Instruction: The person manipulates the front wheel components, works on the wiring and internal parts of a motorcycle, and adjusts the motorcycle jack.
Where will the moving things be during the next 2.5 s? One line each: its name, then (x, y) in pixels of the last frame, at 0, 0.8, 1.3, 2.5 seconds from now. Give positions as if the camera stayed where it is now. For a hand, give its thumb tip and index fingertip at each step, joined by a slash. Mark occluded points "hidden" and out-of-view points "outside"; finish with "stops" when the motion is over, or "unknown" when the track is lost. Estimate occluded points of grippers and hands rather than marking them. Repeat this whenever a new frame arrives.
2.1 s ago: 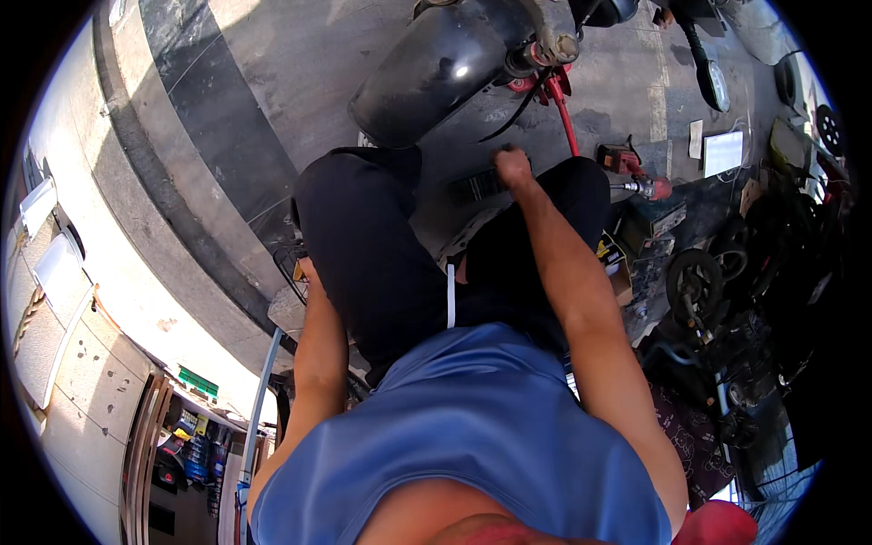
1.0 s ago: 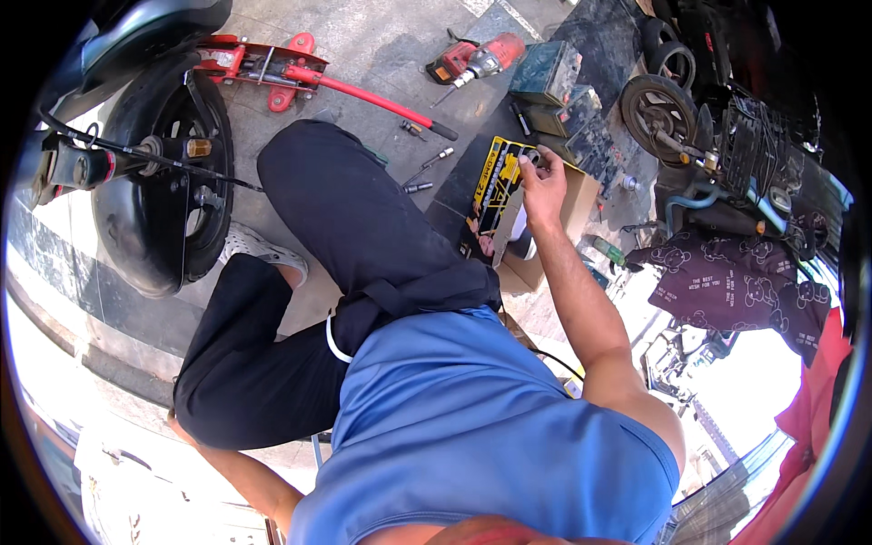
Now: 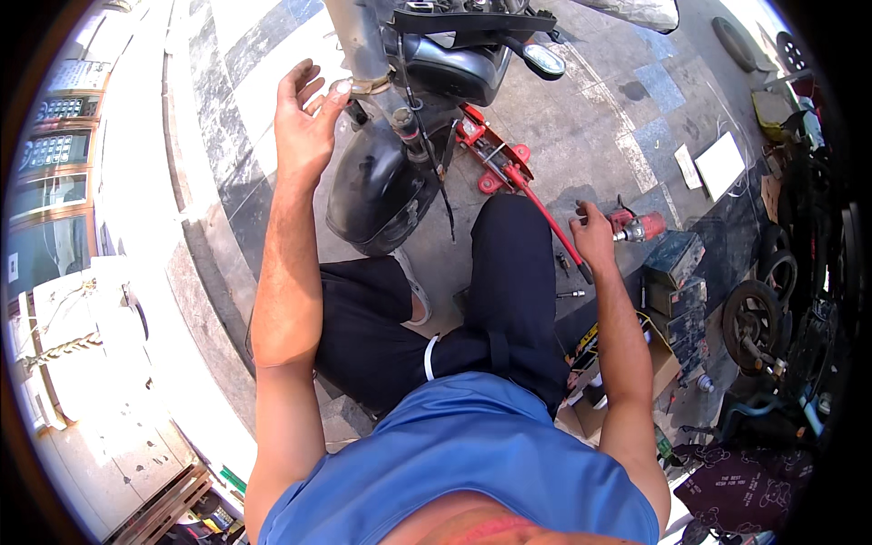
red cordless impact wrench: (635, 225) (635, 225) (635, 225) (655, 230)
left hand: (344, 82)/(307, 63) outside outside unknown
right hand: (574, 223)/(582, 209) (554, 241)/(561, 241) (564, 235)/(582, 214) (655, 219)/(680, 200)

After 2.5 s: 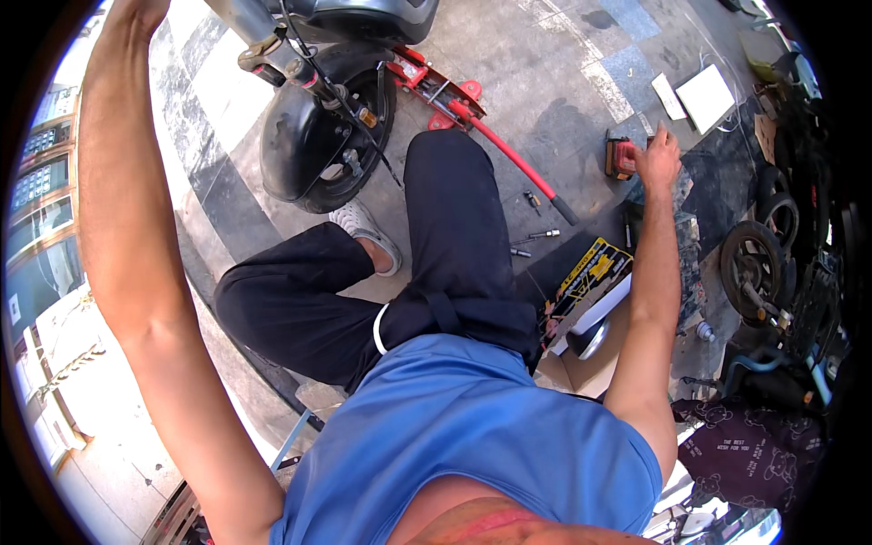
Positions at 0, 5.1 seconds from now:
right hand: (630, 146)/(656, 125) (502, 143)/(515, 113)

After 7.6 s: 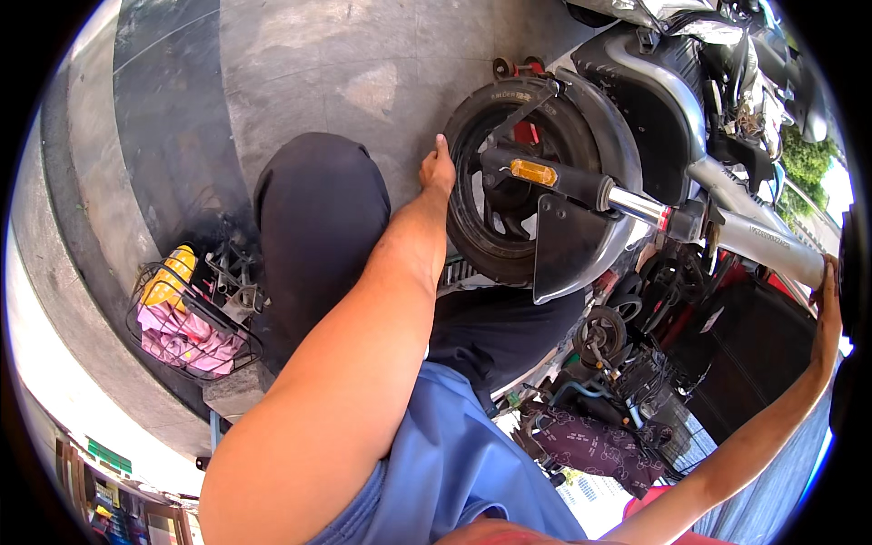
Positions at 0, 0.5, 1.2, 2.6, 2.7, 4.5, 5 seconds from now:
front wheel with black fender and fork: (541, 184) (537, 179) (537, 179) (539, 181) (536, 179) (540, 193) (547, 219)
left hand: (438, 134)/(443, 155) (437, 130)/(442, 150) (437, 128)/(444, 145) (445, 135)/(438, 157) (442, 136)/(436, 159) (451, 217)/(448, 161) (451, 264)/(428, 213)

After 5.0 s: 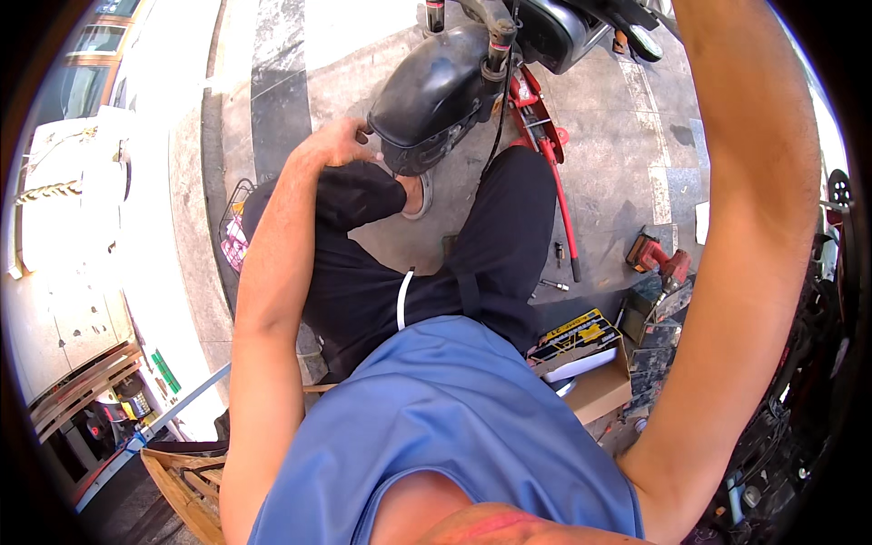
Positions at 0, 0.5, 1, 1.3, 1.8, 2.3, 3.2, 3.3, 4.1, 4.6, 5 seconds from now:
left hand: (375, 151)/(365, 125) outside unknown

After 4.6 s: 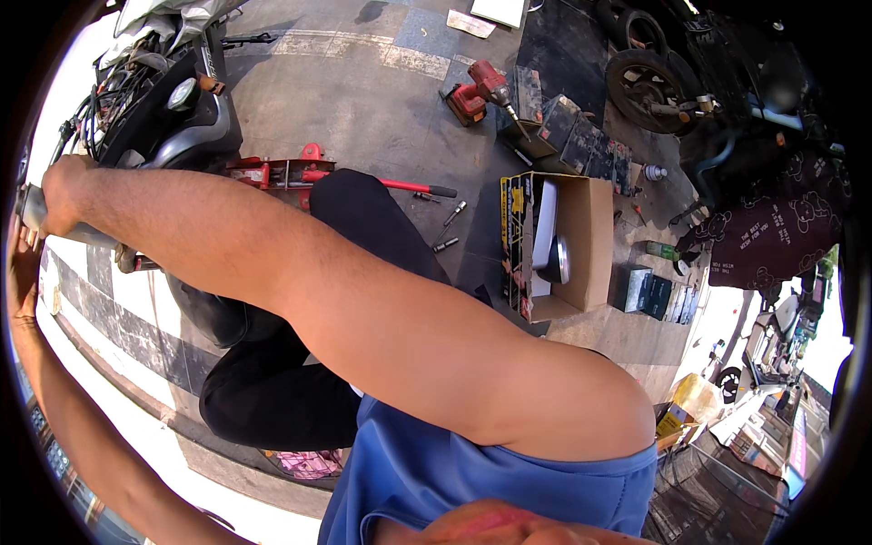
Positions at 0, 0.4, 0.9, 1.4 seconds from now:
right hand: (49, 241)/(64, 205) (50, 234)/(60, 209) (117, 233)/(104, 195) (451, 237)/(455, 205)

